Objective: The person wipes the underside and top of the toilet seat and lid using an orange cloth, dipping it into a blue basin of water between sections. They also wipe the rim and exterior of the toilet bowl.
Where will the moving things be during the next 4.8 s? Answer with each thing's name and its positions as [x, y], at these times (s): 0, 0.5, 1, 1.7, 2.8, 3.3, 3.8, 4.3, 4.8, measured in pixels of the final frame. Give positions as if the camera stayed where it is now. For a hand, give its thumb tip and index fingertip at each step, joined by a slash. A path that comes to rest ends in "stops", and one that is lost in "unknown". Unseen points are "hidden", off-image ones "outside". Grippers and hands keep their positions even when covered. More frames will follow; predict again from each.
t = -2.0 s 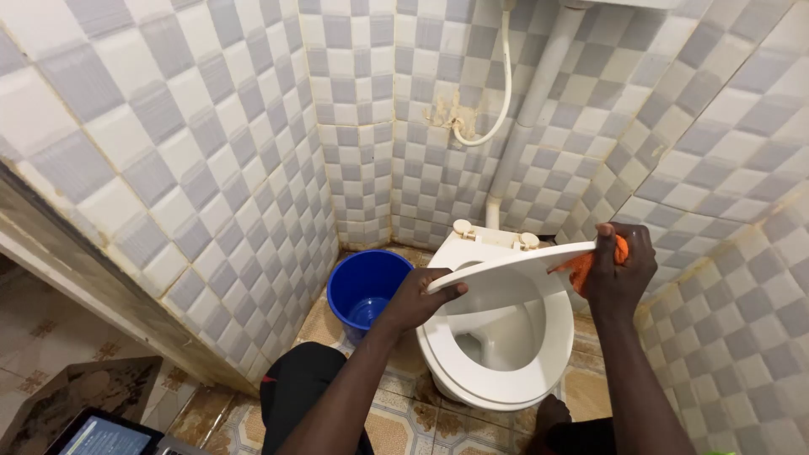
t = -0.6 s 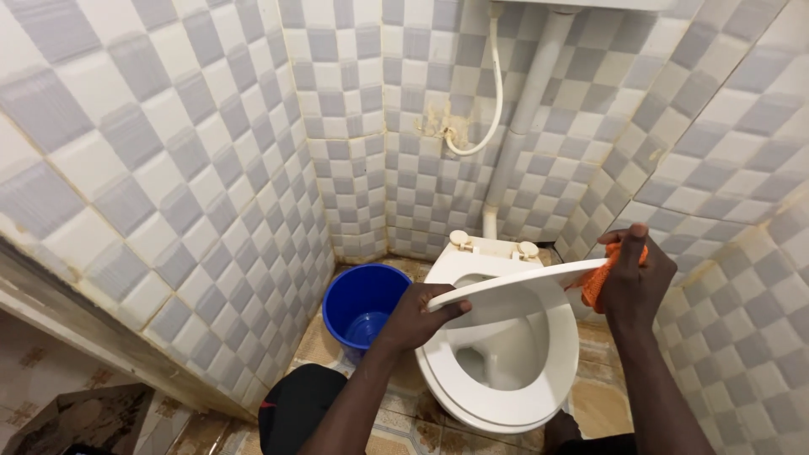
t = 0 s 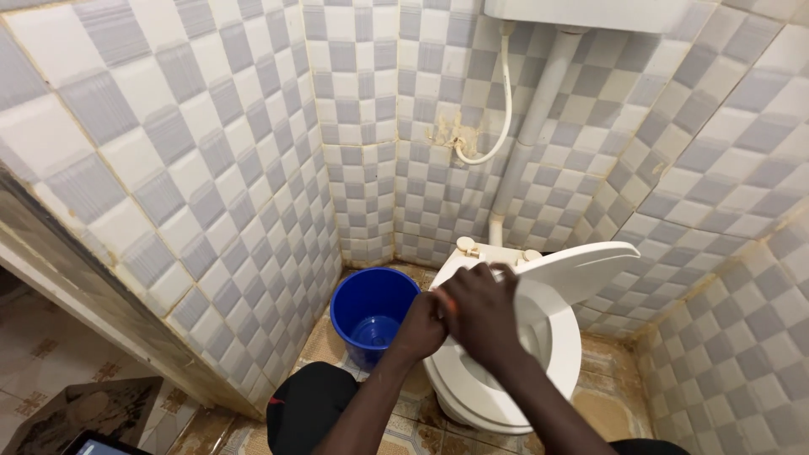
white toilet lid: [546, 276] [525, 297] [527, 305] [518, 305] [521, 305] [528, 307] [528, 308] [552, 289] [532, 307]
orange cloth: [447, 303] [605, 285] [603, 299] [584, 302] [616, 320] [611, 317] [574, 299] [461, 267] [613, 306]
left hand: [452, 315]/[456, 312] [473, 318]/[472, 314] [474, 323]/[473, 322] [478, 329]/[474, 324] [454, 283]/[453, 282] [461, 295]/[462, 290] [475, 300]/[477, 298] [474, 305]/[481, 294] [490, 309]/[489, 306]
right hand: [439, 293]/[448, 297] [623, 230]/[612, 242] [627, 241]/[613, 261] [607, 242]/[596, 260] [661, 275]/[634, 293] [649, 264]/[619, 287] [613, 233]/[589, 259] [453, 263]/[468, 274] [652, 255]/[619, 274]

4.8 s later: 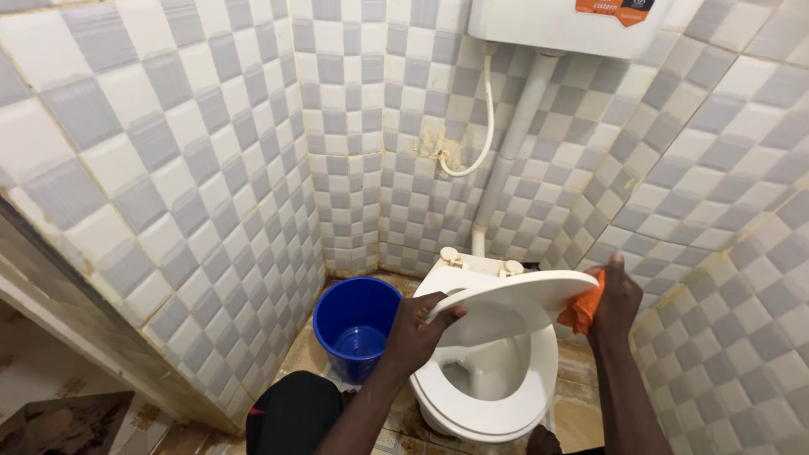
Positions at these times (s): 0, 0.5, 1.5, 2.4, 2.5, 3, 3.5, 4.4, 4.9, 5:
white toilet lid: [506, 307] [518, 314] [509, 307] [510, 296] [512, 298] [476, 310] [523, 301] [500, 311] [513, 305] [518, 303]
orange cloth: [583, 306] [587, 324] [581, 303] [552, 296] [554, 299] [496, 309] [556, 298] [542, 313] [555, 303] [563, 304]
left hand: [466, 309]/[466, 307] [485, 305]/[473, 290] [460, 305]/[454, 313] [489, 320]/[478, 317] [493, 323]/[480, 321] [481, 321]/[478, 305] [499, 329]/[496, 314] [469, 324]/[472, 319] [484, 324]/[486, 318] [489, 322]/[493, 312]
right hand: [616, 257]/[588, 276] [625, 277]/[595, 291] [617, 241]/[593, 268] [572, 245]/[559, 270] [581, 251]/[564, 269] [484, 265]/[498, 280] [577, 233]/[561, 259] [553, 243]/[550, 263] [564, 238]/[559, 256] [580, 233]/[571, 255]

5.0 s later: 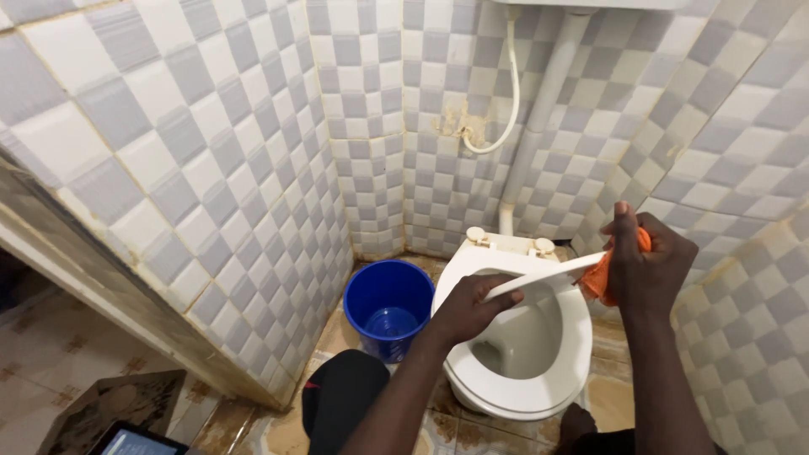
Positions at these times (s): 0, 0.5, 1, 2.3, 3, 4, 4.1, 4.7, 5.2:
white toilet lid: [551, 278] [553, 288] [550, 274] [595, 238] [536, 279] [549, 279] [547, 279] [538, 275] [545, 278]
orange cloth: [599, 277] [602, 283] [598, 279] [514, 260] [587, 274] [621, 277] [608, 275] [590, 268] [619, 275]
left hand: [521, 296]/[525, 287] [528, 316]/[531, 296] [520, 290]/[522, 278] [508, 280]/[514, 275] [496, 283]/[504, 273] [506, 288]/[512, 280] [503, 289]/[510, 283] [502, 287]/[512, 279] [496, 283]/[504, 279]
right hand: [619, 203]/[609, 227] [620, 213]/[606, 238] [630, 210]/[611, 235] [488, 242]/[500, 247] [613, 200]/[600, 221] [661, 208]/[632, 232] [640, 205]/[617, 228] [617, 203]/[601, 221] [659, 207]/[630, 235]

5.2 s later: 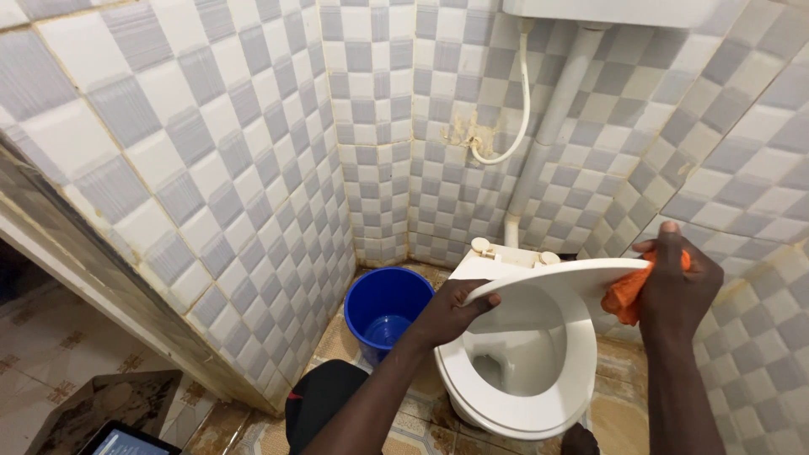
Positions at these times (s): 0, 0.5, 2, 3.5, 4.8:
white toilet lid: [550, 294] [529, 297] [560, 318] [523, 298] [530, 299]
orange cloth: [627, 293] [565, 286] [610, 305] [580, 291] [604, 290]
left hand: [500, 298]/[508, 294] [508, 301]/[515, 294] [536, 369]/[539, 338] [496, 291]/[487, 287] [489, 286]/[477, 283]
right hand: [668, 225]/[639, 252] [577, 217]/[574, 238] [613, 236]/[602, 258] [599, 226]/[595, 243] [636, 232]/[618, 252]

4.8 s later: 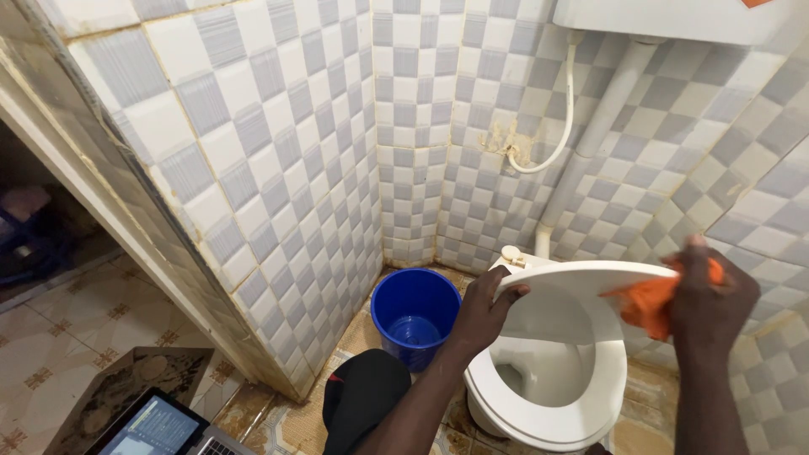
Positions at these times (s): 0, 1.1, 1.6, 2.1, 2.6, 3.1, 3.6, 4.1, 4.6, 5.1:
white toilet lid: [569, 303] [648, 297] [596, 305] [586, 304] [580, 308] [614, 314] [617, 314] [610, 311] [586, 306] [586, 288]
orange cloth: [647, 301] [544, 295] [681, 322] [648, 310] [619, 310] [689, 332] [688, 340] [681, 336] [628, 322] [683, 324]
left hand: [528, 286]/[515, 283] [529, 299]/[521, 296] [547, 306]/[523, 305] [548, 313]/[527, 312] [558, 319]/[531, 322] [561, 327]/[542, 324] [566, 321]/[544, 318] [578, 311]/[554, 303] [571, 318]/[556, 313] [508, 276]/[501, 277]
right hand: [686, 244]/[665, 265] [540, 248]/[553, 265] [733, 264]/[694, 284] [684, 244]/[661, 270] [650, 245]/[635, 273] [746, 275]/[709, 290] [744, 282]/[710, 299] [744, 288]/[706, 306] [672, 260]/[653, 289] [745, 269]/[704, 292]

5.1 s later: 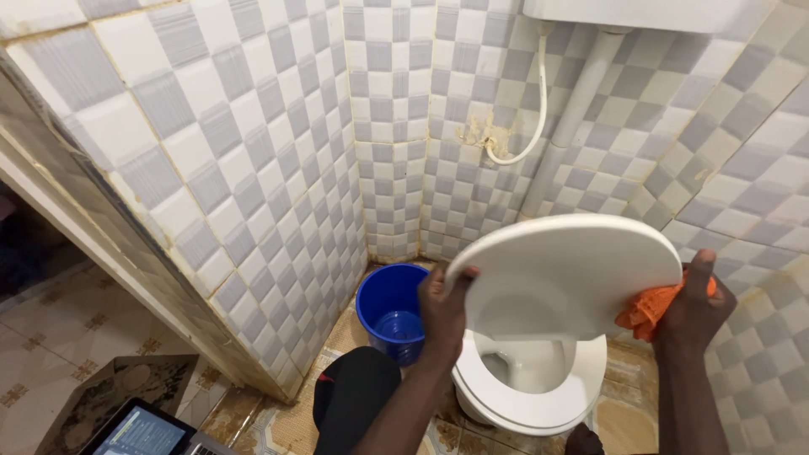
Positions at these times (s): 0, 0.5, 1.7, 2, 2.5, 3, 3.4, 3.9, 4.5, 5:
white toilet lid: [559, 278] [552, 287] [533, 317] [526, 323] [519, 323] [483, 305] stops
orange cloth: [650, 308] [642, 312] [600, 348] [589, 356] [577, 357] [701, 389] outside outside outside outside
left hand: [480, 270]/[475, 272] [461, 265]/[467, 273] [480, 307]/[447, 276] [482, 317]/[447, 282] [482, 317]/[449, 285] [639, 382]/[638, 349] outside outside outside outside
right hand: [704, 253]/[668, 276] [678, 264]/[662, 281] [609, 317]/[614, 314] [589, 325]/[597, 322] [584, 331]/[588, 323] [733, 367]/[731, 363] outside outside outside outside

